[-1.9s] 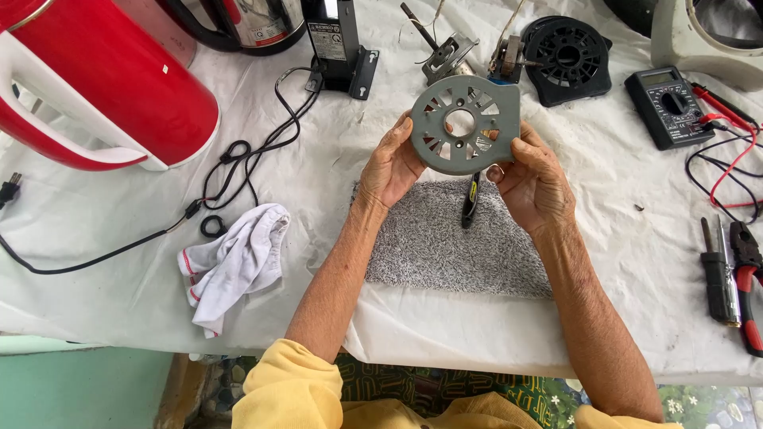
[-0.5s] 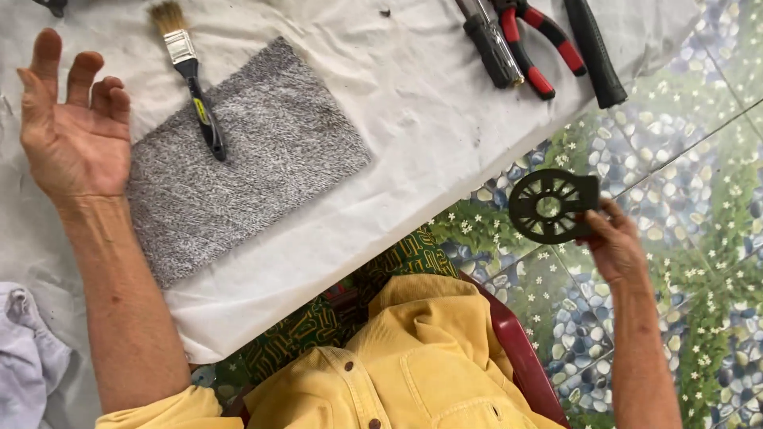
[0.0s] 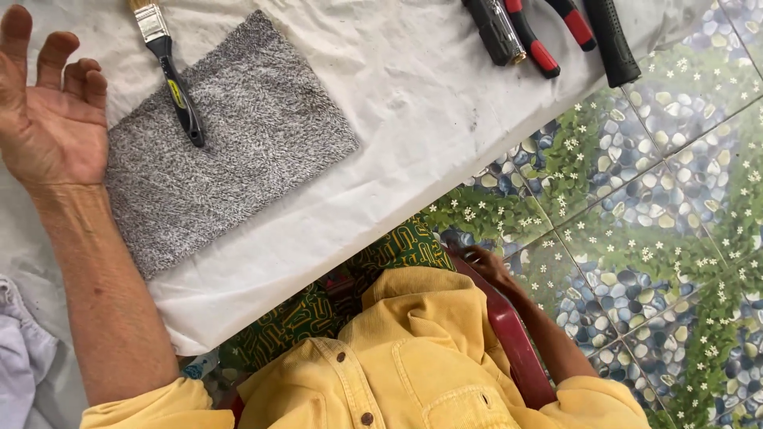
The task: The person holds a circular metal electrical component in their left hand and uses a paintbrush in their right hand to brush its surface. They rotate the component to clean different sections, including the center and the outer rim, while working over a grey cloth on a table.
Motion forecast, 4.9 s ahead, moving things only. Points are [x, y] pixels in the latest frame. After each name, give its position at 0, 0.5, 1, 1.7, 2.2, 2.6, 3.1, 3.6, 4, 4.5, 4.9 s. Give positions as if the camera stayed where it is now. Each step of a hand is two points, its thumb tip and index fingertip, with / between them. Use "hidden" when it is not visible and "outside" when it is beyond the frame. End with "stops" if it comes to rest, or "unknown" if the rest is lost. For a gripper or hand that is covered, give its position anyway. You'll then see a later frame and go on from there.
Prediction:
grey round metal motor cover: [455, 248] [522, 247] [572, 17] [55, 6] [26, 17] [53, 23] [123, 55] [134, 60] [119, 61] [123, 59] [109, 61]
black-handled paintbrush: [168, 66] [168, 66] [168, 66] [168, 66] [160, 77] outside outside outside outside outside outside
left hand: [8, 57]/[20, 16] outside/[23, 16] outside/[8, 20] [13, 62]/[6, 34] outside outside [36, 57]/[56, 27] [45, 61]/[69, 28] [30, 63]/[55, 28] [44, 69]/[60, 33] [27, 65]/[44, 27]
right hand: [465, 263]/[461, 252] [539, 251]/[539, 240] [642, 61]/[622, 44] [157, 3]/outside [171, 63]/[136, 79] outside outside outside outside outside outside

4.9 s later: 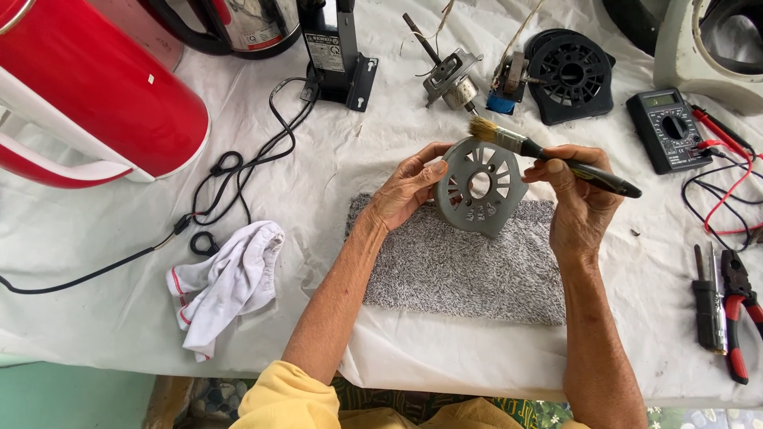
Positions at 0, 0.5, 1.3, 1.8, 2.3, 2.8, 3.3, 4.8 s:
grey round metal motor cover: [479, 185] [474, 174] [475, 172] stops
black-handled paintbrush: [553, 157] [581, 155] [572, 153] [569, 155] [559, 159] [551, 158] [564, 154] [550, 159]
right hand: [551, 160]/[555, 151] [582, 148]/[578, 147] [580, 150]/[572, 144] [576, 151]/[565, 148] [568, 152]/[557, 151] [560, 154]/[549, 150] [576, 149]/[566, 145] [554, 159]/[550, 150]

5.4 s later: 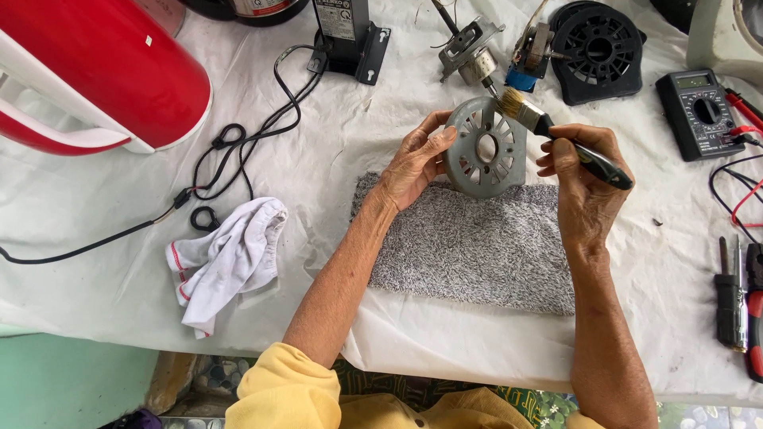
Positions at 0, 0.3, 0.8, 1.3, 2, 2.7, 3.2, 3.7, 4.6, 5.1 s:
black-handled paintbrush: [561, 137] [569, 143] [573, 144] [579, 146] [578, 143] [580, 145] [575, 144] [574, 144] [576, 148] [580, 147]
right hand: [560, 139]/[554, 133] [575, 138]/[563, 135] [578, 140]/[567, 137] [586, 141]/[572, 138] [584, 139]/[572, 136] [585, 137]/[571, 137] [581, 134]/[572, 133] [578, 136]/[567, 136] [581, 143]/[568, 142] [588, 145]/[573, 141]

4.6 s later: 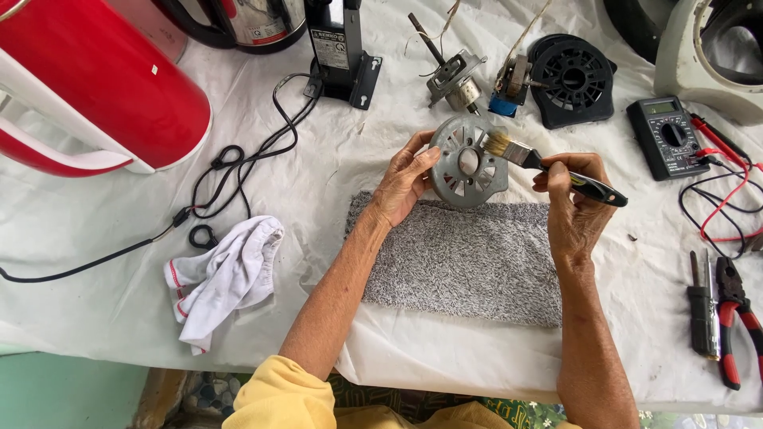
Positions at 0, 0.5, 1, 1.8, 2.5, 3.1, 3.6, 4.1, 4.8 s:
black-handled paintbrush: [554, 169] [558, 169] [557, 169] [554, 169] [539, 174] [540, 174] [530, 177] [533, 174] [534, 172]
right hand: [559, 165]/[547, 164] [565, 167]/[552, 163] [562, 165]/[549, 163] [560, 163]/[548, 162] [541, 167]/[530, 165] [544, 165]/[533, 164] [525, 172]/[515, 170] [536, 169]/[524, 166] [539, 167]/[527, 165]

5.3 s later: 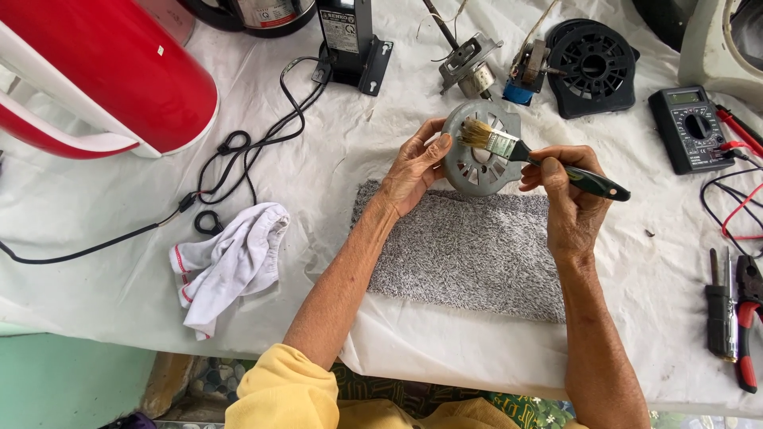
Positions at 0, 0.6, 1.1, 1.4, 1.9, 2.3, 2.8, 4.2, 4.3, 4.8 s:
black-handled paintbrush: [544, 162] [557, 160] [551, 167] [554, 166] [555, 168] [551, 168] [552, 169] [590, 157] [564, 160] [573, 161]
right hand: [549, 157]/[537, 154] [565, 154]/[551, 152] [561, 157]/[543, 160] [561, 157]/[546, 158] [566, 158]/[553, 163] [563, 159]/[554, 157] [564, 157]/[550, 160] [612, 149]/[593, 153] [578, 149]/[565, 153] [596, 152]/[573, 151]

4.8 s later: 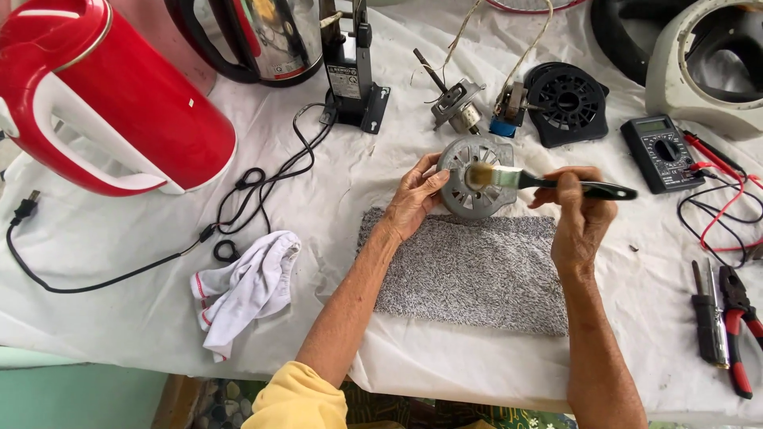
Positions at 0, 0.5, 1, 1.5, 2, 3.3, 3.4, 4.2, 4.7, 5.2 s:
black-handled paintbrush: [551, 182] [547, 192] [540, 191] [551, 194] [558, 191] [574, 184] [560, 181] [560, 192] [552, 197] [561, 184]
right hand: [569, 174]/[551, 174] [547, 179]/[539, 185] [546, 177]/[534, 184] [557, 176]/[544, 189] [568, 168]/[549, 185] [589, 172]/[570, 178] [570, 172]/[558, 176] [574, 173]/[560, 189] [562, 175]/[544, 190] [566, 169]/[555, 178]

